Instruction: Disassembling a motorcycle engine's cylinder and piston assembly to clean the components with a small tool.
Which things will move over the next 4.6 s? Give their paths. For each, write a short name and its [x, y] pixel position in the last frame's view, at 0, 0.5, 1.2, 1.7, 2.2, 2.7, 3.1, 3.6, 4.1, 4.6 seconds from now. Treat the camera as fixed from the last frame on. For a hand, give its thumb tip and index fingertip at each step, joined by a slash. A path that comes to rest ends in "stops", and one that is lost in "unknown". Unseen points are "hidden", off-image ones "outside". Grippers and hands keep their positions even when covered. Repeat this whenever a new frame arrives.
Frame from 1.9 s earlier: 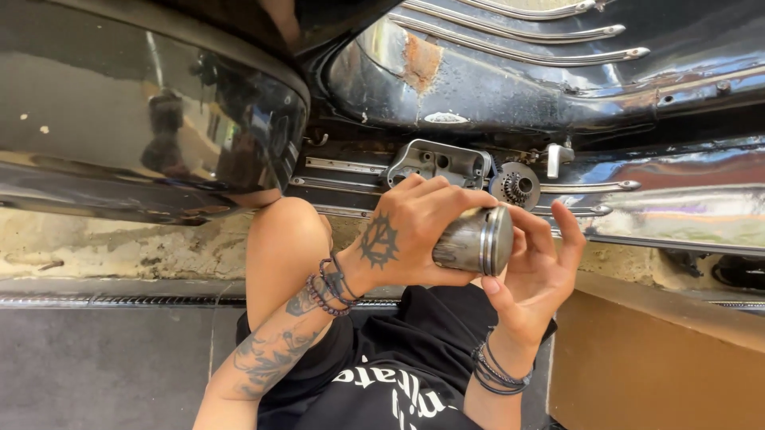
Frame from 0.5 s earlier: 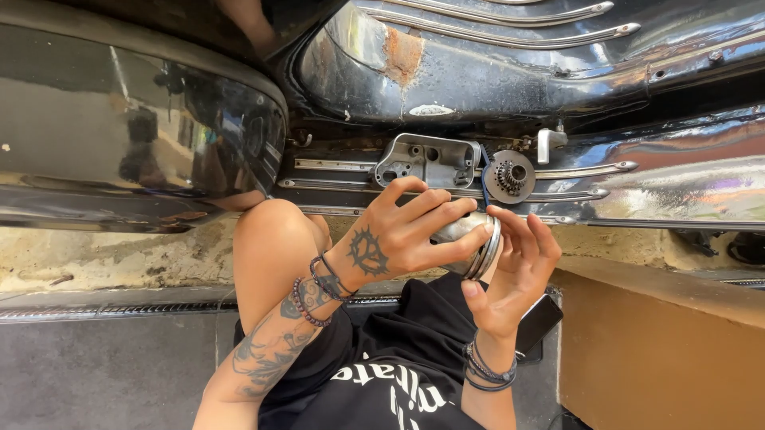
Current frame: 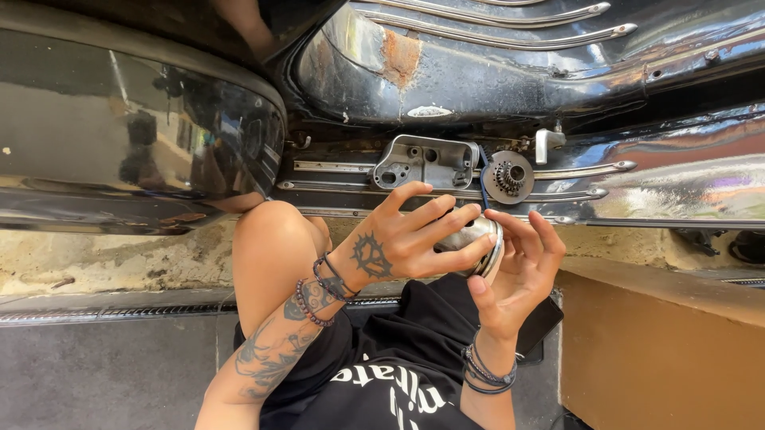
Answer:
metal engine piston: [473, 244] [452, 228] [455, 228] [443, 208] [438, 205] [444, 211] [447, 215] [443, 206] [441, 211] [447, 198]
left hand: [484, 244]/[486, 236] [469, 258]/[460, 191] [468, 227]/[474, 200] [463, 236]/[451, 172] [460, 236]/[440, 177] [460, 241]/[445, 187] [465, 243]/[451, 192] [468, 232]/[442, 185] [452, 219]/[450, 179] [444, 228]/[435, 161]
right hand: [465, 280]/[532, 216] [471, 289]/[523, 227] [470, 274]/[515, 230] [460, 236]/[462, 235] [461, 227]/[459, 219] [469, 234]/[472, 224] [477, 233]/[478, 222] [477, 207]/[479, 211] [473, 243]/[498, 216] [438, 249]/[481, 183]

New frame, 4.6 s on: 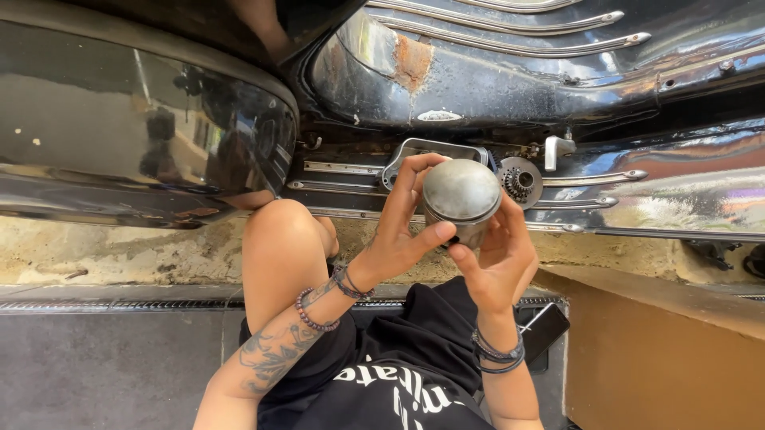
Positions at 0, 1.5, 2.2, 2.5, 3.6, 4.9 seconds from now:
metal engine piston: [460, 202] [399, 180] [443, 186] [498, 165] [478, 156] [487, 166]
blue-handled cleaning brush: [493, 160] [495, 192] [637, 144] [635, 174] [603, 145] [617, 159]
left hand: [457, 231]/[449, 165] [364, 152]/[406, 117] [423, 146]/[461, 130] [502, 109]/[518, 121] [479, 111]/[517, 104] [500, 125]/[535, 124]
right hand: [450, 252]/[494, 188] [492, 210]/[498, 203] [583, 180]/[577, 157] [606, 170]/[578, 177] [522, 190]/[547, 178] [516, 222]/[556, 196]

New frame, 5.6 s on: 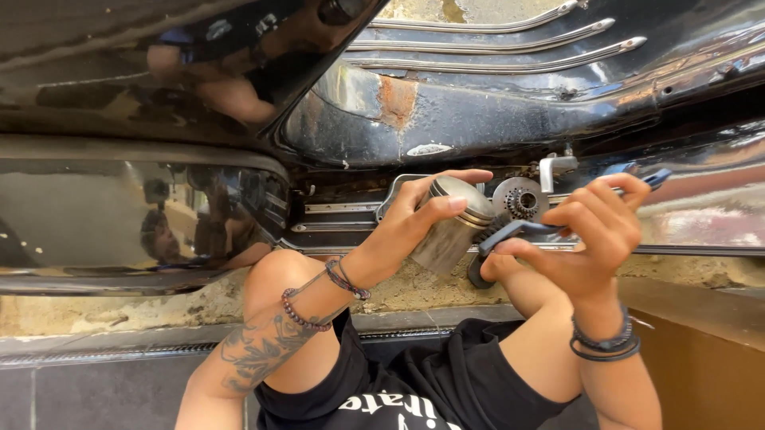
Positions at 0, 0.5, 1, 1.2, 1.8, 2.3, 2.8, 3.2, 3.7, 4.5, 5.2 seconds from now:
metal engine piston: [451, 225] [443, 205] [443, 196] [452, 198] [521, 195] [526, 217] [466, 198] [439, 189] [460, 204] [490, 214] [473, 213]
blue-handled cleaning brush: [556, 223] [529, 212] [547, 217] [493, 248] [598, 233] [656, 202] [567, 215] [547, 199] [574, 208] [584, 236] [531, 251]
left hand: [459, 196]/[488, 178] [455, 186]/[457, 146] [466, 200]/[448, 130] [479, 205]/[464, 138] [542, 209]/[543, 142] [533, 211]/[558, 151] [480, 206]/[484, 136] [460, 206]/[450, 137] [478, 217]/[478, 148] [487, 210]/[520, 159] [486, 229]/[498, 163]
right hand: [483, 267]/[529, 234] [502, 250]/[527, 226] [464, 247]/[532, 235] [430, 269]/[501, 255] [523, 255]/[585, 244] [611, 219]/[646, 224] [501, 251]/[560, 228] [475, 239]/[541, 208] [502, 247]/[565, 217] [508, 283]/[571, 248] [453, 302]/[524, 257]

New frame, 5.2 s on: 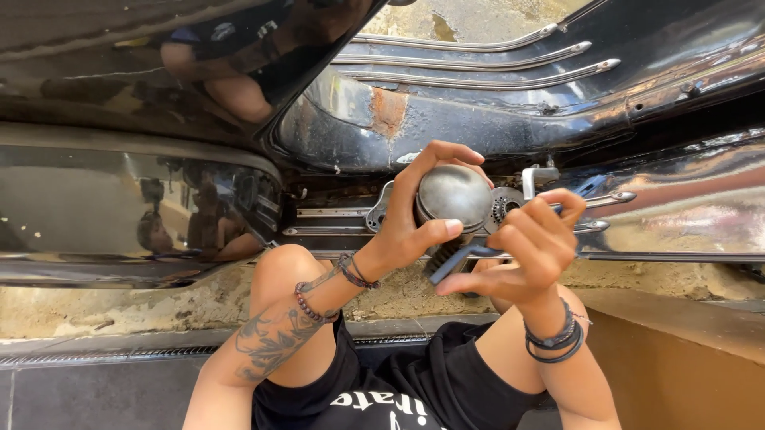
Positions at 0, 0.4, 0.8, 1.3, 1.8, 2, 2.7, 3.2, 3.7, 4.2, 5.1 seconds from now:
metal engine piston: [452, 205] [448, 198] [460, 203] [470, 209] [474, 224] [466, 220] [467, 226] [467, 226] [460, 220] [467, 196] [473, 205]
blue-handled cleaning brush: [508, 245] [518, 233] [519, 241] [529, 247] [557, 244] [548, 247] [543, 256] [547, 256] [544, 251] [572, 224] [568, 201]
left hand: [462, 219]/[475, 161] [464, 218]/[467, 158] [477, 220]/[480, 161] [471, 200]/[497, 158] [466, 194]/[523, 179] [458, 184]/[521, 175] [465, 194]/[522, 179] [461, 196]/[525, 179] [452, 188]/[512, 168] [451, 163]/[491, 139] [460, 159]/[486, 194]
right hand: [435, 292]/[502, 251] [456, 281]/[519, 240] [452, 288]/[516, 247] [457, 295]/[524, 259] [481, 294]/[549, 257] [474, 300]/[543, 267] [465, 308]/[527, 272] [469, 307]/[533, 271] [463, 308]/[529, 272] [530, 233]/[529, 207] [529, 199]/[524, 183]

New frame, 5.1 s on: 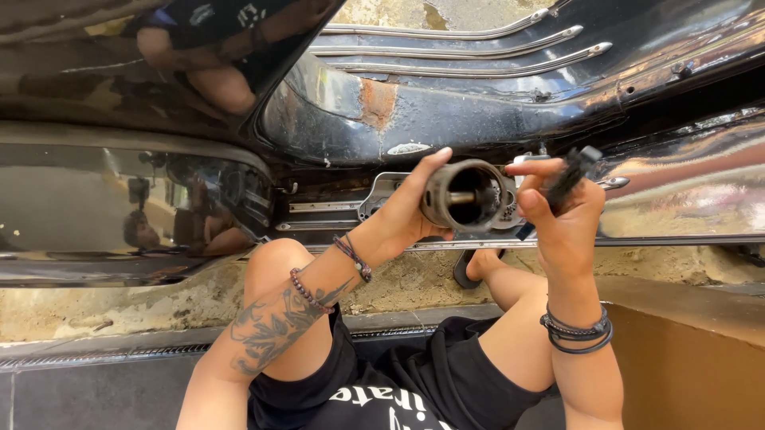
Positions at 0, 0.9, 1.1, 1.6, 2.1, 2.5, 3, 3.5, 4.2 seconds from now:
metal engine piston: [464, 195] [443, 151] [440, 151] [438, 151] [440, 152] [445, 162] [451, 161] [442, 162] [442, 157]
blue-handled cleaning brush: [558, 188] [545, 183] [531, 187] [503, 166] [496, 190] [507, 194] [509, 201] [526, 195] [516, 206]
left hand: [449, 148]/[478, 184] [415, 128]/[454, 163] [412, 128]/[454, 161] [405, 124]/[453, 161] [406, 125]/[463, 167] [443, 164]/[460, 158] [460, 188]/[456, 146] [452, 192]/[452, 141] [458, 192]/[433, 145]
right hand: [519, 186]/[515, 171] [570, 166]/[532, 160] [557, 160]/[509, 164] [510, 169]/[498, 147] [496, 183]/[501, 166] [465, 223]/[499, 185] [454, 249]/[484, 202] [460, 237]/[495, 199] [428, 246]/[473, 216]

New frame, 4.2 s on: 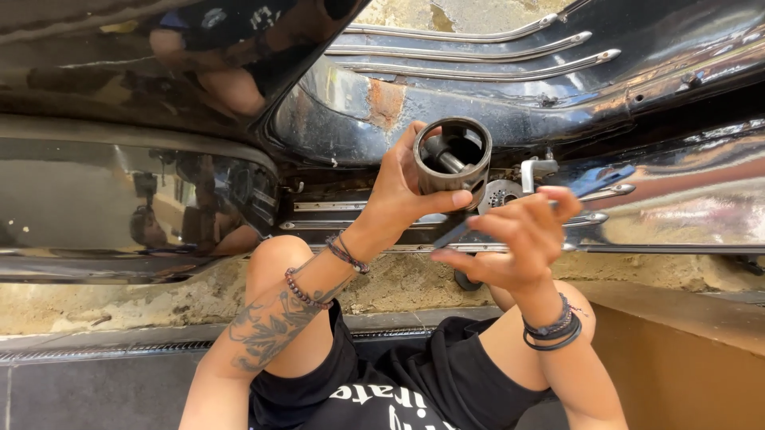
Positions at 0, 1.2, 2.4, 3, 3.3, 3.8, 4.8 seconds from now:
metal engine piston: [453, 162] [445, 158] [468, 167] [439, 164] [440, 167] [462, 176] [443, 184]
blue-handled cleaning brush: [526, 213] [569, 177] [543, 214] [541, 196] [535, 202] [575, 205] [546, 200]
left hand: [469, 198]/[443, 150] [471, 183]/[448, 132] [466, 161]/[466, 135] [432, 161]/[446, 136] [436, 166]/[445, 139] [473, 180]/[486, 158] [439, 175]/[467, 157]
right hand: [437, 251]/[482, 222] [474, 221]/[524, 191] [441, 252]/[484, 222] [442, 237]/[486, 207] [433, 240]/[477, 211] [472, 236]/[520, 211] [457, 258]/[500, 216]

